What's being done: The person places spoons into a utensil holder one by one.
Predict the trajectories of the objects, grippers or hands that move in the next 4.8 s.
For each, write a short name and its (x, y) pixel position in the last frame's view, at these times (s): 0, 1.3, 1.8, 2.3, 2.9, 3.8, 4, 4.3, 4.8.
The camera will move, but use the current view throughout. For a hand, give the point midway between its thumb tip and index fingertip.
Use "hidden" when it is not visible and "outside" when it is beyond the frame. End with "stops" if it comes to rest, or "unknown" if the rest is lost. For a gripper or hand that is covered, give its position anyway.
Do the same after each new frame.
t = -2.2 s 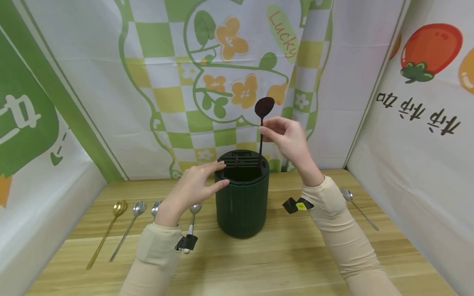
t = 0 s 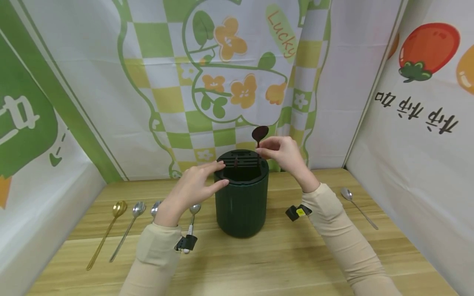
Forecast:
dark purple spoon: (258, 151) (243, 170) stops
right hand: (251, 149) (268, 156) (283, 163) (299, 172) (312, 180) (323, 194) (324, 197) (325, 200) (327, 203)

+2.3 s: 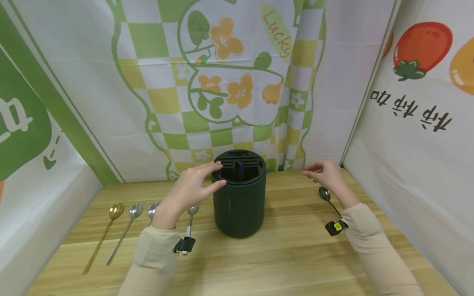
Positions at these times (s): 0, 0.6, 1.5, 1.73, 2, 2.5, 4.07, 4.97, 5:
right hand: (297, 171) (310, 179) (320, 193) (321, 196) (323, 199) (325, 201) (322, 202) (316, 201) (316, 201)

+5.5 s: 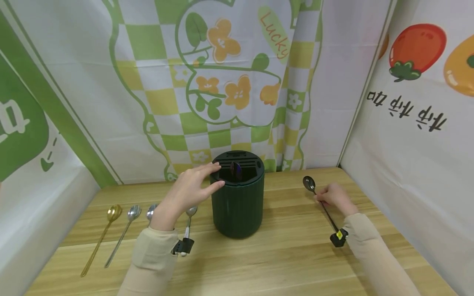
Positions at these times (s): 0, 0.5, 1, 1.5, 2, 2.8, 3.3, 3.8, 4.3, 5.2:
black spoon: (321, 203) (316, 200) (310, 196) (305, 192) (300, 187) (296, 182) (292, 178) (284, 170) (279, 163) (267, 147)
right hand: (308, 198) (303, 192) (296, 186) (292, 181) (289, 178) (284, 173) (280, 169) (274, 163) (268, 156) (257, 142)

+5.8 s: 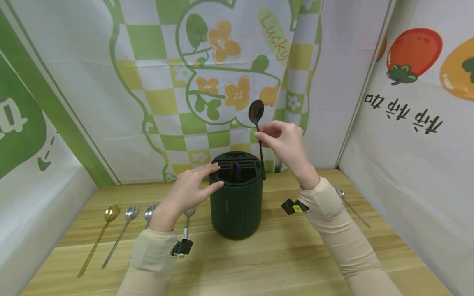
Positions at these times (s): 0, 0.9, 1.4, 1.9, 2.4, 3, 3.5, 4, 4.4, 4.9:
black spoon: (260, 139) (255, 129) (251, 132) (252, 138) (252, 143) (251, 150) (249, 153) (248, 156) hidden hidden
right hand: (250, 134) (245, 126) (242, 129) (242, 134) (243, 138) (242, 144) (241, 149) (240, 155) (246, 157) (268, 155)

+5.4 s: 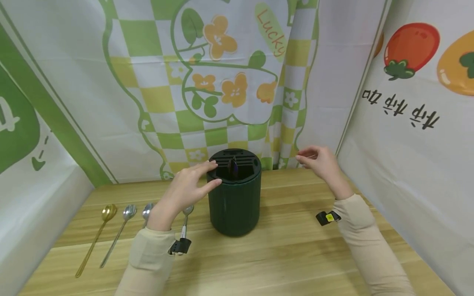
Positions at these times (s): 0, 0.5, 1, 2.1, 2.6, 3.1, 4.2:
right hand: (289, 156) (304, 159) (316, 166) (333, 187) (337, 196) (338, 199) (333, 202)

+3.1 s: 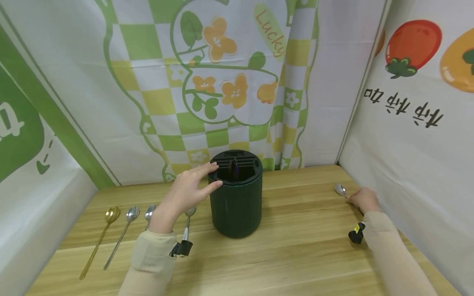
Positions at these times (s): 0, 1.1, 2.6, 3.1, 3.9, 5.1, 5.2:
small silver spoon: (353, 203) (346, 207) (338, 203) (335, 200) (327, 189) (305, 172) (303, 170)
right hand: (341, 200) (336, 203) (328, 201) (325, 199) (317, 186) (297, 169) (295, 168)

